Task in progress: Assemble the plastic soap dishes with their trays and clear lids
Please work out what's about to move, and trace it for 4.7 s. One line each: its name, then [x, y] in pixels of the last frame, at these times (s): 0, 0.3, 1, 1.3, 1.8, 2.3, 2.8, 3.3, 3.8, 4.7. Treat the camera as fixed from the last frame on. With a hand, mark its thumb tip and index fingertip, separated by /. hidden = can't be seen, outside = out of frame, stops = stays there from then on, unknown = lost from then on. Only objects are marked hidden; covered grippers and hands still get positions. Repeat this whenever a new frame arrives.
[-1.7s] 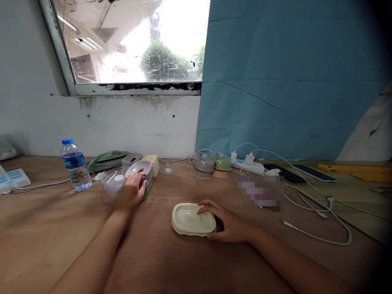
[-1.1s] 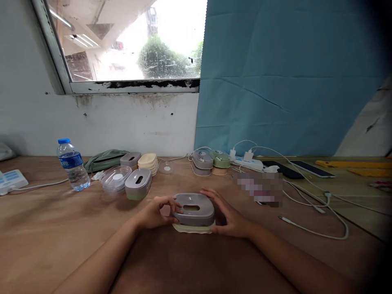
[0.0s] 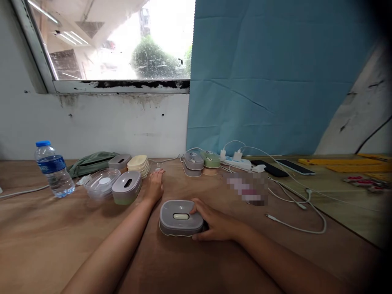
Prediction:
cream soap dish tray: [181, 231] [181, 231] [181, 232] [178, 230] [179, 230] [179, 230] [179, 230] [180, 229] [179, 196] hidden
gray slotted soap dish: [181, 217] [182, 217] [180, 218] [177, 216] [173, 215] [173, 215] [179, 217] [180, 216] [179, 189] [173, 167]
clear lid with sticker: [159, 167] [158, 170] [163, 187] [165, 186] [192, 208] [191, 201] [180, 210] [181, 210] [181, 184] [173, 164]
left hand: [159, 184]/[166, 173] [160, 181]/[164, 175] [146, 186]/[141, 186] [148, 191]/[141, 192] [184, 233]/[184, 220] [156, 198]/[152, 189] [165, 204]/[160, 195] [165, 202]/[161, 198] [146, 190]/[143, 190] [133, 190]/[131, 190]
right hand: [197, 243]/[191, 216] [197, 243]/[190, 215] [197, 241]/[189, 215] [195, 223]/[190, 202] [195, 227]/[189, 201] [192, 223]/[197, 190] [187, 233]/[183, 201] [199, 233]/[188, 203] [181, 200]/[186, 183] [170, 180]/[170, 166]

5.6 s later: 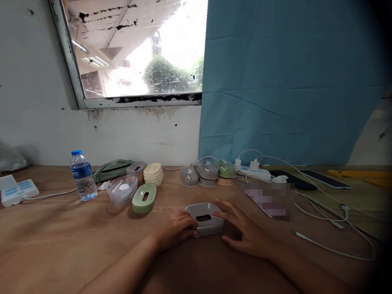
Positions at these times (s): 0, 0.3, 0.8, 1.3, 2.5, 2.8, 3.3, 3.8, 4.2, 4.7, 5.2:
gray slotted soap dish: [205, 219] [207, 222] [207, 220] [227, 192] [203, 225] [205, 225] [205, 226] [204, 228] [201, 232] stops
cream soap dish tray: [153, 169] [153, 169] [155, 168] [200, 208] [201, 243] [202, 243] [202, 244] [200, 245] [197, 249] [199, 250] [202, 249]
clear lid with sticker: [122, 188] [122, 188] [122, 188] [122, 188] [126, 186] [127, 185] [130, 174] [182, 188] [188, 198] [188, 199] [197, 205]
left hand: [197, 234]/[201, 231] [175, 187]/[178, 185] [154, 175]/[157, 169] [184, 222]/[188, 219] [128, 189]/[129, 182] [128, 186]/[129, 180] [131, 178]/[129, 175] [167, 198]/[160, 199] [182, 209]/[173, 212] [183, 213]/[173, 215] [194, 230]/[181, 226]
right hand: [225, 235]/[212, 214] [225, 242]/[215, 225] [224, 242]/[214, 224] [236, 210]/[233, 199] [221, 244]/[211, 227] [221, 246]/[212, 227] [223, 251]/[214, 229] [222, 252]/[211, 232] [214, 254]/[208, 223] [213, 250]/[209, 217] [211, 247]/[220, 210]

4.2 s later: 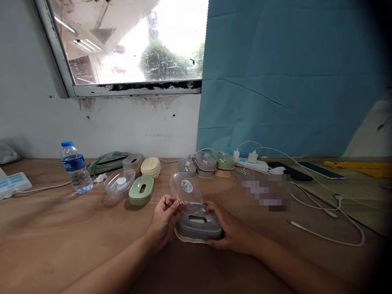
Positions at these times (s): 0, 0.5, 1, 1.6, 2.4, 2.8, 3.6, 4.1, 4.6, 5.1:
gray slotted soap dish: [198, 224] [199, 224] [201, 224] [201, 224] [199, 225] [200, 225] [184, 184] [184, 162] [183, 164] [187, 162]
cream soap dish tray: [194, 239] [196, 240] [200, 240] [200, 240] [198, 241] [198, 243] [181, 195] hidden hidden hidden
clear lid with sticker: [186, 190] [186, 191] [196, 197] [200, 202] [199, 217] [200, 218] [185, 178] [184, 158] [183, 159] [187, 157]
left hand: [179, 201]/[171, 204] [180, 205]/[170, 208] [191, 223]/[178, 219] [174, 213]/[171, 198] [186, 227]/[186, 204] [185, 227]/[188, 203] [159, 189]/[157, 187] [162, 194]/[159, 190] [163, 195]/[161, 191] [165, 199]/[165, 194]
right hand: [211, 244]/[206, 214] [211, 241]/[207, 209] [209, 238]/[218, 202] [214, 227]/[212, 194] [219, 241]/[208, 205] [219, 249]/[210, 209] [188, 201]/[187, 179] [180, 166]/[187, 156] [185, 176]/[175, 164] [174, 176]/[173, 172]

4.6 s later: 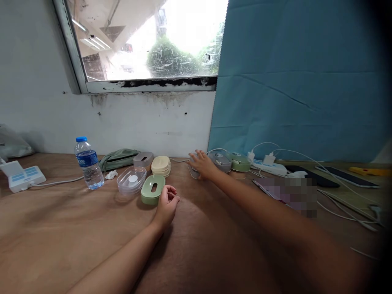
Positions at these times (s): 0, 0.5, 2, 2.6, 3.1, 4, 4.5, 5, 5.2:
green slotted soap dish: [153, 189] [153, 189] [158, 185] [207, 210] [209, 218] [212, 220] stops
cream soap dish tray: [160, 163] [160, 163] [202, 191] [212, 232] [209, 235] stops
clear lid with sticker: [132, 179] [132, 179] [132, 179] [132, 179] [132, 179] [133, 176] [136, 174] [200, 182] [213, 192]
left hand: [178, 196]/[175, 192] [180, 201]/[180, 195] [166, 194]/[169, 185] [189, 216]/[194, 200] [189, 224]/[196, 211] [139, 183]/[142, 175] [138, 179]/[139, 172] [181, 191]/[173, 189] [189, 200]/[181, 197]
right hand: [198, 177]/[187, 164] [185, 176]/[184, 172] [220, 210]/[217, 207] [237, 205]/[236, 203] [222, 247]/[211, 223] [232, 242]/[215, 220] [232, 242]/[215, 220] [228, 233]/[219, 205] [230, 229]/[228, 198]

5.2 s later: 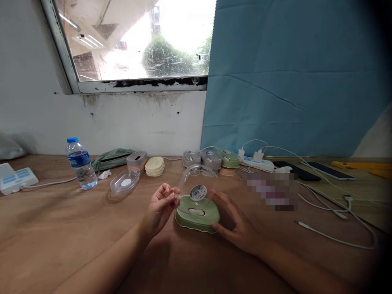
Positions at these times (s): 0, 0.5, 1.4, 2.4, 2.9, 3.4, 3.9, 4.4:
green slotted soap dish: [198, 213] [196, 212] [197, 213] [172, 179] [173, 168] stops
cream soap dish tray: [195, 227] [196, 227] [196, 228] [171, 191] hidden hidden hidden hidden
clear lid with sticker: [198, 187] [210, 208] [197, 206] [173, 173] [173, 163] stops
left hand: [175, 195]/[168, 193] [201, 231]/[190, 219] [181, 228]/[178, 192] [154, 187]/[155, 185] [154, 188]/[155, 186] [142, 181]/[142, 179] [138, 182]/[138, 180] [138, 183]/[138, 181]
right hand: [214, 222]/[213, 193] [203, 235]/[215, 193] [209, 224]/[203, 194] [179, 191]/[173, 178] [173, 179]/[173, 165] [169, 178]/[165, 165] [158, 170]/[156, 167] [155, 168]/[152, 167]

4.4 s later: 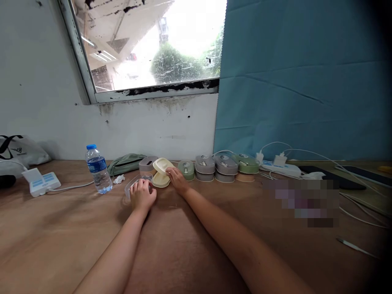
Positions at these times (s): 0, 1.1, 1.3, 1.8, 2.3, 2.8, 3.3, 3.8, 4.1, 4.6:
cream soap dish tray: [164, 167] [227, 227] [231, 228] [233, 242] [229, 245] [229, 245] [221, 247] [219, 249] stops
gray slotted soap dish: [148, 163] [153, 156] [171, 152] [230, 222] [229, 227] [229, 227] [223, 229] stops
clear lid with sticker: [135, 189] [144, 189] [144, 189] [144, 189] [144, 189] [142, 182] [175, 171] [208, 200] [224, 212] [231, 219]
left hand: [151, 188]/[151, 186] [152, 162]/[152, 155] [170, 164]/[166, 156] [215, 239]/[224, 229] [176, 193]/[179, 188] [143, 186]/[144, 180] [161, 178]/[155, 175] [206, 216]/[196, 208] [227, 246]/[209, 228] [196, 212]/[190, 191]
right hand: [168, 173]/[164, 172] [229, 246]/[220, 232] [255, 227]/[246, 212] [251, 247]/[235, 212] [254, 248]/[236, 219] [253, 247]/[236, 218] [244, 255]/[233, 224] [232, 251]/[235, 223] [233, 248]/[238, 216] [241, 245]/[245, 207]

